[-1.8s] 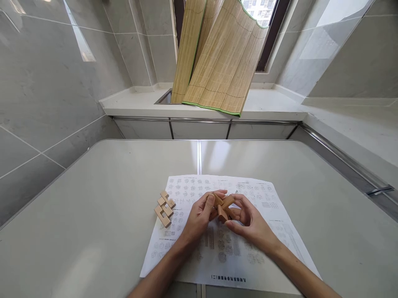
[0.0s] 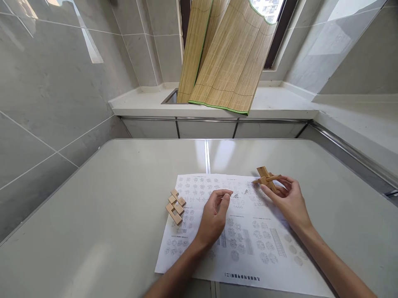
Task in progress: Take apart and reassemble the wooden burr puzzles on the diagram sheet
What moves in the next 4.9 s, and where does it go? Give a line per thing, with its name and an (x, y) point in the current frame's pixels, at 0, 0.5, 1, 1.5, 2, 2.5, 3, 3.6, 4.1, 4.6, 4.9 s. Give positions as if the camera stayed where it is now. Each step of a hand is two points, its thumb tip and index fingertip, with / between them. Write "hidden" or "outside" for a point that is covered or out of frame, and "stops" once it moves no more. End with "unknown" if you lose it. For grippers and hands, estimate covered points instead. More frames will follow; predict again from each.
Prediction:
light wooden burr puzzle: (176, 207) (176, 207) (176, 207) (176, 207) (176, 207) (176, 207) (176, 207) (176, 207) (179, 205) (184, 206) (225, 210)
left hand: (230, 195)/(234, 194) (230, 195)/(234, 195) (230, 194)/(234, 197) (230, 195)/(235, 197) (231, 195)/(234, 198) (231, 195)/(235, 199) (231, 195)/(235, 198) (233, 199)/(236, 200) (192, 208)/(179, 190) (195, 210)/(184, 190) (234, 222)/(225, 194)

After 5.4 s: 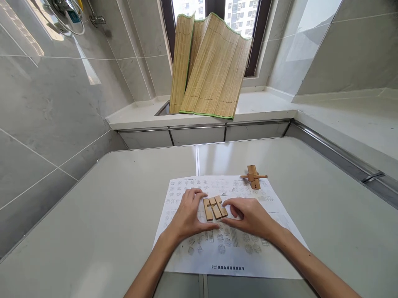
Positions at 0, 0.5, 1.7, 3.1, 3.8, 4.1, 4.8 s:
light wooden burr puzzle: (215, 208) (207, 202) (208, 198) (204, 195) (214, 203) (216, 204) (218, 209)
left hand: (219, 228)/(211, 197) (214, 214)/(206, 191) (217, 212)/(208, 192) (214, 206)/(203, 187) (221, 217)/(213, 193) (220, 220)/(215, 195) (221, 223)/(221, 198)
right hand: (225, 218)/(224, 210) (227, 203)/(225, 200) (222, 208)/(222, 199) (229, 194)/(226, 197) (226, 206)/(226, 205) (226, 209)/(226, 207) (226, 213)/(224, 210)

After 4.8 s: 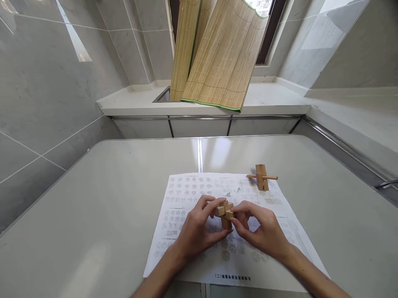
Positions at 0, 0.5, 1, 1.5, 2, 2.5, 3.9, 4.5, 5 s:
dark wooden cross puzzle: (262, 177) (262, 177) (262, 177) (262, 177) (262, 177) (262, 177) (260, 178) (275, 169) (234, 209)
light wooden burr puzzle: (225, 213) (222, 208) (226, 218) (227, 216) (239, 186) (247, 180) stops
left hand: (226, 228)/(228, 201) (232, 229)/(223, 196) (235, 241)/(229, 201) (234, 239)/(228, 198) (213, 201)/(212, 193) (216, 203)/(215, 198) (215, 203)/(216, 204) (214, 204)/(216, 205) (231, 229)/(218, 195)
right hand: (233, 219)/(232, 215) (233, 207)/(228, 204) (234, 212)/(240, 227) (234, 212)/(241, 233) (244, 188)/(246, 199) (253, 183)/(252, 188) (270, 177)/(272, 176) (280, 176)/(284, 181) (244, 204)/(247, 205)

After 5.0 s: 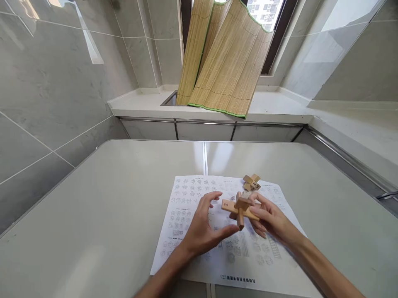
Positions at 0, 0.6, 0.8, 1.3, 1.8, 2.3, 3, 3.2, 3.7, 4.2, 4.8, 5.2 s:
dark wooden cross puzzle: (241, 210) (232, 216) (231, 217) (229, 218) (229, 219) (230, 220) (232, 213) (231, 211) (228, 216) (230, 220) (229, 218) (232, 223)
left hand: (238, 229)/(225, 197) (245, 248)/(231, 208) (245, 248)/(229, 201) (246, 250)/(233, 201) (246, 251)/(233, 202) (245, 252)/(234, 201) (244, 245)/(224, 191) (239, 234)/(222, 191) (238, 237)/(227, 198) (243, 247)/(232, 199) (244, 252)/(229, 200) (246, 260)/(234, 204)
right hand: (250, 206)/(253, 207) (242, 213)/(236, 214) (241, 213)/(235, 213) (238, 214)/(233, 217) (238, 214)/(234, 218) (239, 215)/(233, 218) (242, 210)/(238, 212) (242, 212)/(239, 211) (246, 211)/(241, 209) (241, 213)/(247, 228) (239, 211)/(246, 228) (240, 219)/(248, 236)

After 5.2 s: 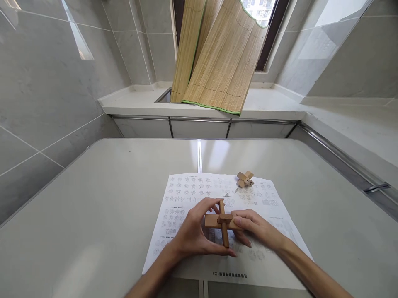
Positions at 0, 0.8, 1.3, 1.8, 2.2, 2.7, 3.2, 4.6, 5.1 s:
dark wooden cross puzzle: (223, 221) (224, 203) (223, 203) (226, 200) (219, 208) (223, 201) (224, 201) (219, 202) (229, 215)
slotted dark wooden puzzle piece: hidden hidden hidden hidden hidden hidden hidden (221, 203) (233, 217)
left hand: (237, 257)/(226, 202) (224, 220)/(224, 198) (221, 207)/(220, 207) (226, 219)/(211, 191) (228, 231)/(218, 191) (224, 217)/(211, 195) (214, 210)/(216, 214) (217, 203)/(209, 213) (226, 215)/(218, 221)
right hand: (232, 217)/(240, 234) (234, 211)/(236, 227) (233, 209)/(232, 221) (233, 209)/(236, 223) (227, 214)/(232, 233) (230, 210)/(229, 228) (233, 205)/(227, 219) (227, 220)/(235, 192) (225, 231)/(228, 195)

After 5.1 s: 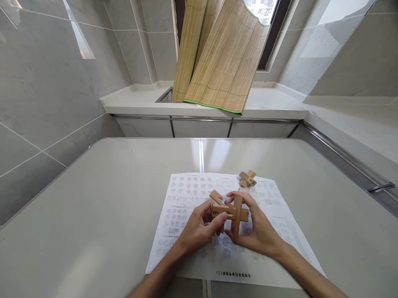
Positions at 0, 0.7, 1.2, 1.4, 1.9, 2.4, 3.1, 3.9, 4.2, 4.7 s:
dark wooden cross puzzle: (232, 214) (224, 209) (209, 196) (210, 200) (208, 214) (209, 214) (208, 222) (210, 221) (207, 215) (176, 182)
notched dark wooden puzzle piece: (218, 199) (218, 199) (218, 199) (218, 199) (218, 199) (219, 208) (217, 220) (217, 222) (212, 215) (181, 182)
slotted dark wooden puzzle piece: (236, 216) (240, 215) (249, 207) (243, 202) (236, 208) (238, 204) (233, 214) (226, 218) (219, 213) (186, 179)
left hand: (230, 213)/(222, 220) (223, 208)/(216, 216) (207, 196)/(202, 207) (206, 195)/(199, 207) (203, 200)/(201, 211) (222, 216)/(214, 199) (221, 236)/(226, 204) (235, 253)/(233, 202) (224, 229)/(221, 197) (191, 187)/(183, 172)
right hand: (228, 230)/(231, 194) (231, 229)/(235, 193) (235, 220)/(242, 186) (232, 214)/(239, 184) (227, 225)/(231, 190) (232, 221)/(232, 190) (230, 234)/(224, 197) (227, 240)/(222, 198) (233, 204)/(228, 194) (232, 206)/(227, 197)

